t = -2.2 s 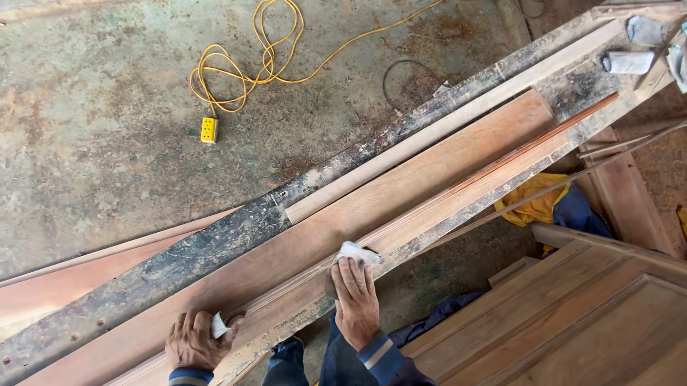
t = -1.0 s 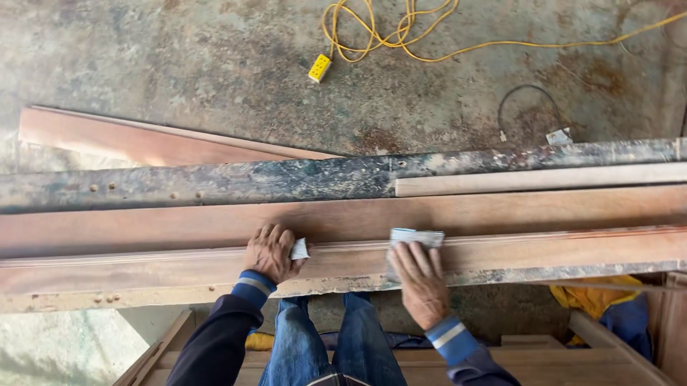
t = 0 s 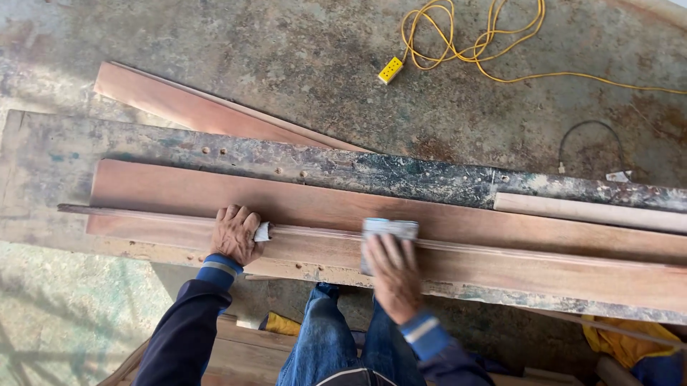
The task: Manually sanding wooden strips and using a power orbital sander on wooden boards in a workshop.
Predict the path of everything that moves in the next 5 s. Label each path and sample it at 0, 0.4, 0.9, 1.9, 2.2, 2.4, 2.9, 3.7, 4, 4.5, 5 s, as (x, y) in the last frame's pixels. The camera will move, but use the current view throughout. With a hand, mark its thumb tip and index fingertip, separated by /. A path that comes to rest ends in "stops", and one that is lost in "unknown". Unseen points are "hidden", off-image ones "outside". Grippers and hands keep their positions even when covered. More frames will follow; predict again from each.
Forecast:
folded grey sandpaper sheet: (389, 238) (446, 247) (473, 239) (534, 242) (381, 227) (503, 246) (496, 244) (395, 233) (536, 249) (434, 226) (414, 222)
small white sandpaper piece: (262, 232) (262, 228) (264, 225) (265, 225) (267, 230) (267, 229) (269, 229) (285, 236) (285, 231) (286, 222) (284, 230)
bundle of thin wooden strips: (408, 242) (402, 240) (408, 232) (423, 236) (422, 241) (422, 241) (416, 240) (420, 241) (417, 237) (425, 230) (423, 231)
left hand: (264, 233)/(258, 222) (265, 228)/(256, 219) (269, 221)/(256, 219) (270, 225)/(257, 219) (271, 230)/(259, 221) (269, 232)/(260, 222) (275, 234)/(263, 222) (285, 242)/(275, 229) (275, 237)/(277, 220) (291, 231)/(284, 217) (280, 237)/(278, 220)
right hand: (382, 263)/(370, 243) (413, 264)/(420, 243) (424, 249)/(432, 232) (461, 236)/(478, 225) (349, 244)/(366, 224) (450, 249)/(468, 232) (449, 252)/(465, 233) (373, 241)/(385, 229) (497, 245)/(513, 232) (400, 246)/(412, 233) (385, 238)/(397, 219)

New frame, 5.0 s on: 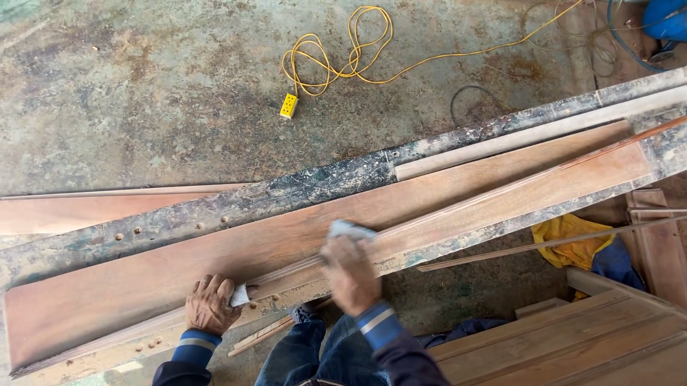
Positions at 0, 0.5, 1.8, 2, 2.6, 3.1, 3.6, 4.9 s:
folded grey sandpaper sheet: (350, 236) (327, 243) (252, 295) (313, 275) (333, 262) (297, 271) (348, 255) (306, 268)
small white sandpaper piece: (239, 295) (238, 293) (202, 314) (202, 315) (202, 313) (201, 308) (197, 313) (210, 310)
bundle of thin wooden strips: (365, 240) (364, 238) (323, 287) (318, 287) (323, 283) (332, 273) (341, 272) (329, 281)
left hand: (238, 303)/(230, 288) (239, 301)/(227, 288) (202, 312)/(188, 319) (203, 313)/(190, 321) (201, 310)/(189, 318) (206, 311)/(191, 316) (201, 313)/(186, 318) (212, 308)/(198, 315)
right hand: (333, 260)/(335, 239) (312, 271)/(315, 246) (275, 317)/(248, 316) (326, 301)/(302, 298) (346, 280)/(324, 284) (316, 292)/(295, 289) (351, 281)/(337, 274) (324, 292)/(298, 289)

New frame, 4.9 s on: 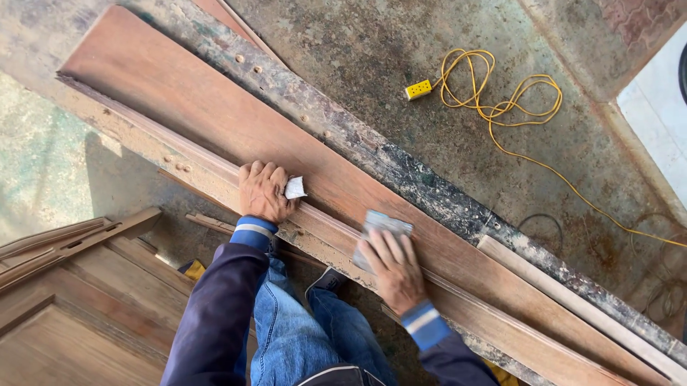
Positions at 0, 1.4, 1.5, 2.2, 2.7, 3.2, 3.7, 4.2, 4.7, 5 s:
folded grey sandpaper sheet: (384, 234) (418, 250) (452, 269) (274, 178) (298, 191) (287, 191) (307, 197) (290, 185) (253, 162) (338, 189)
small white sandpaper piece: (294, 188) (305, 185) (304, 187) (144, 93) (152, 102) (157, 95) (157, 94) (155, 95) (160, 94) (172, 100)
bundle of thin wooden strips: (408, 267) (426, 273) (425, 271) (347, 234) (316, 215) (317, 223) (326, 224) (341, 231) (361, 235) (378, 221)
left hand: (296, 188)/(284, 182) (303, 187)/(292, 177) (302, 186)/(292, 177) (144, 85)/(129, 85) (153, 96)/(136, 93) (153, 101)/(142, 87) (152, 96)/(142, 85) (153, 99)/(140, 89) (160, 95)/(146, 89) (172, 98)/(160, 95)
right hand: (374, 264)/(368, 244) (409, 277)/(399, 256) (441, 294)/(429, 272) (264, 208)/(250, 178) (284, 224)/(270, 194) (277, 220)/(261, 192) (290, 234)/(279, 200) (279, 221)/(266, 190) (247, 199)/(235, 164) (297, 205)/(321, 179)

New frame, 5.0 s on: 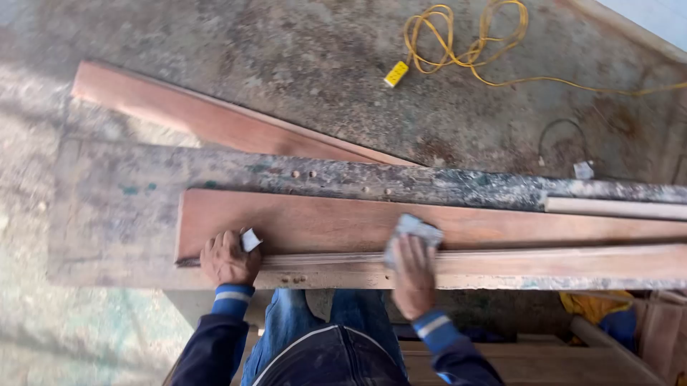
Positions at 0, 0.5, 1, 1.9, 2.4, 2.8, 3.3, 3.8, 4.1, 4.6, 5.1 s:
folded grey sandpaper sheet: (414, 238) (448, 243) (490, 256) (400, 246) (394, 246) (460, 256) (444, 267) (442, 267) (446, 268) (437, 274) (428, 271)
bundle of thin wooden strips: (467, 253) (484, 254) (489, 263) (487, 261) (483, 258) (485, 260) (482, 261) (481, 263) (480, 264) stops
right hand: (386, 266)/(397, 238) (403, 259)/(419, 238) (453, 271)/(473, 253) (369, 273)/(381, 249) (368, 273)/(379, 251) (489, 278)/(477, 260) (445, 286)/(454, 287) (436, 270)/(438, 261) (440, 269)/(438, 263) (429, 267)/(427, 261) (419, 266)/(417, 260)

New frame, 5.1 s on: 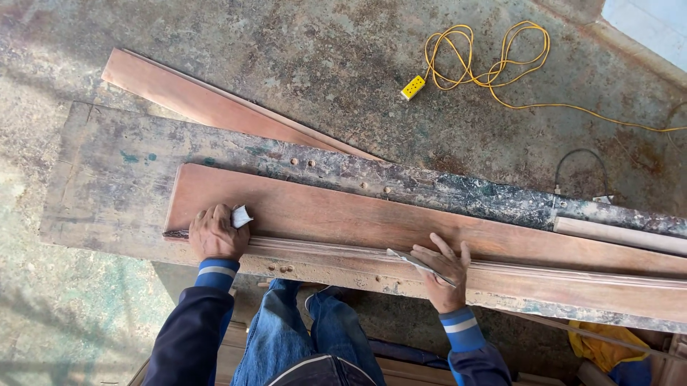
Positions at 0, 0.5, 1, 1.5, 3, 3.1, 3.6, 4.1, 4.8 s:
folded grey sandpaper sheet: (420, 267) (382, 269) (355, 264) (380, 265) (322, 240) (351, 239) (352, 246) (363, 244) (442, 245)
bundle of thin wooden strips: (472, 265) (458, 268) (453, 263) (460, 257) (487, 258) (488, 253) (484, 254) (484, 253) (491, 260)
right hand: (411, 261)/(409, 255) (377, 260)/(374, 254) (353, 254)/(350, 248) (375, 257)/(373, 251) (340, 255)/(349, 230) (359, 253)/(366, 229) (366, 260)/(364, 238) (370, 259)/(375, 238) (415, 257)/(431, 242)

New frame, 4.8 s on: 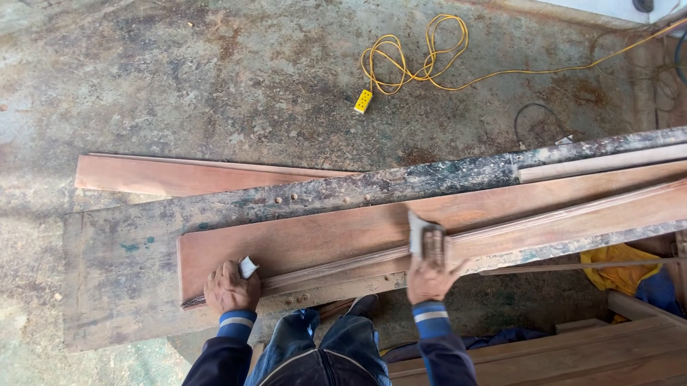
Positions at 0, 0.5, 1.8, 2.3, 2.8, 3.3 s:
folded grey sandpaper sheet: (424, 236) (416, 240) (350, 270) (348, 275) (322, 286) (336, 285)
right hand: (405, 254)/(413, 236) (406, 255)/(412, 235) (374, 279)/(367, 257) (368, 281)/(361, 259) (343, 290)/(339, 267) (361, 287)/(359, 263)

